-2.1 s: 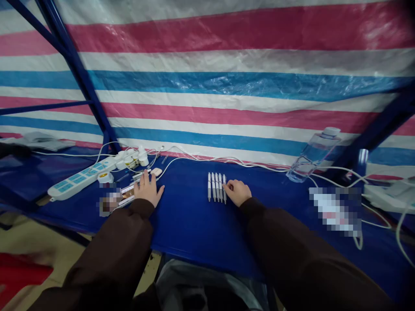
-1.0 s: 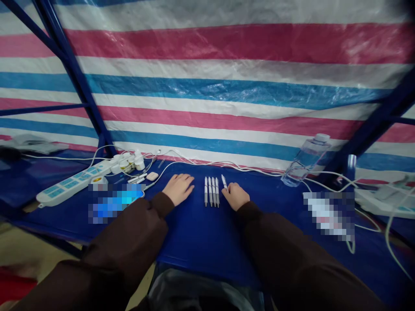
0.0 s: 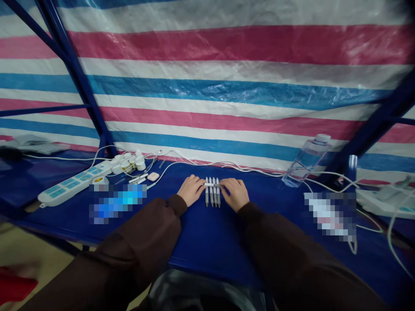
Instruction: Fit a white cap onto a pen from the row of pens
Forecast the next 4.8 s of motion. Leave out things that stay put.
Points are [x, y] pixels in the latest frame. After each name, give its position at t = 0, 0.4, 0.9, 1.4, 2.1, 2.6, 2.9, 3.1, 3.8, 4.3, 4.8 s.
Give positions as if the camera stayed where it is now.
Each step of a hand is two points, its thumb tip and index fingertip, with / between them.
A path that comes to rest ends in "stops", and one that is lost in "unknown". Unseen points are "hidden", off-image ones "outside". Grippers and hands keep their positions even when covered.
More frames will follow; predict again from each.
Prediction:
white pen with grey grip: [217, 186] [217, 185] [216, 185] [219, 186] [227, 183] [237, 179] [239, 181] [239, 182] [230, 178] [220, 182] [217, 185]
white pen cap: [208, 185] [209, 184] [208, 184] [209, 185] [202, 184] [194, 179] [193, 179] [192, 179] [198, 176] [198, 176] [201, 180]
left hand: [207, 185]/[207, 184] [207, 186]/[208, 184] [207, 185]/[207, 184] [208, 186]/[208, 184] [207, 183]/[205, 188] [197, 173]/[199, 175] [194, 173]/[199, 175] [193, 173]/[195, 176] [197, 175]/[194, 176] [197, 173]/[194, 177] [200, 177]/[201, 179]
right hand: [222, 187]/[219, 185] [220, 186]/[217, 186] [219, 187]/[218, 187] [219, 188]/[218, 182] [230, 184]/[225, 183] [232, 176]/[233, 173] [236, 176]/[236, 175] [237, 176]/[236, 174] [229, 180]/[232, 179] [220, 185]/[222, 182] [217, 187]/[218, 184]

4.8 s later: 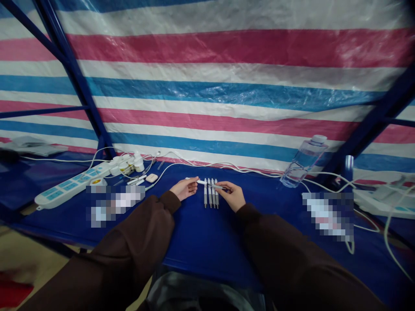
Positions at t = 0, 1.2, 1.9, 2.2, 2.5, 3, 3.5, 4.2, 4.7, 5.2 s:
white pen with grey grip: [215, 186] [216, 188] [215, 185] [216, 187] [216, 187] [214, 185] [212, 186] [210, 188] [208, 187] [243, 182]
white pen cap: [200, 181] [204, 186] [203, 184] [204, 185] [204, 185] [204, 185] [199, 185] [198, 186] [201, 185] [252, 171]
left hand: [199, 178]/[199, 180] [202, 184]/[204, 184] [201, 181]/[202, 184] [202, 182]/[202, 184] [202, 182]/[202, 184] [202, 184]/[204, 184] [205, 188]/[206, 184] [205, 190]/[207, 185] [210, 190]/[210, 184] [207, 189]/[206, 190]
right hand: [215, 188]/[216, 186] [222, 181]/[220, 194] [222, 182]/[223, 193] [223, 181]/[225, 197] [222, 182]/[226, 197] [221, 181]/[225, 195] [219, 182]/[222, 191] [219, 183]/[223, 192] [217, 194]/[206, 184] [259, 161]/[252, 179]

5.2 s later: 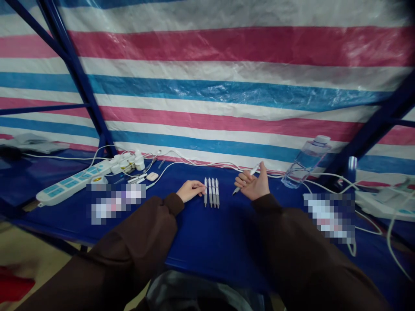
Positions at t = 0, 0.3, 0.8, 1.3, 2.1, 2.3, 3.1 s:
white pen with grey grip: [244, 182] [243, 187] [243, 187] [243, 187] [241, 189] [240, 187] [233, 190]
white pen cap: [254, 171] [254, 175] [253, 176] [254, 178] [249, 178] [248, 176] [235, 178]
left hand: [207, 189]/[206, 190] [208, 190]/[207, 191] [208, 191]/[207, 191] [207, 191]/[207, 191] [206, 190]/[207, 191] [204, 189]/[205, 191] [169, 179]/[157, 173]
right hand: [261, 161]/[254, 179] [258, 166]/[254, 183] [258, 166]/[254, 184] [258, 169]/[255, 185] [251, 169]/[251, 184] [249, 170]/[248, 181] [230, 177]/[232, 179]

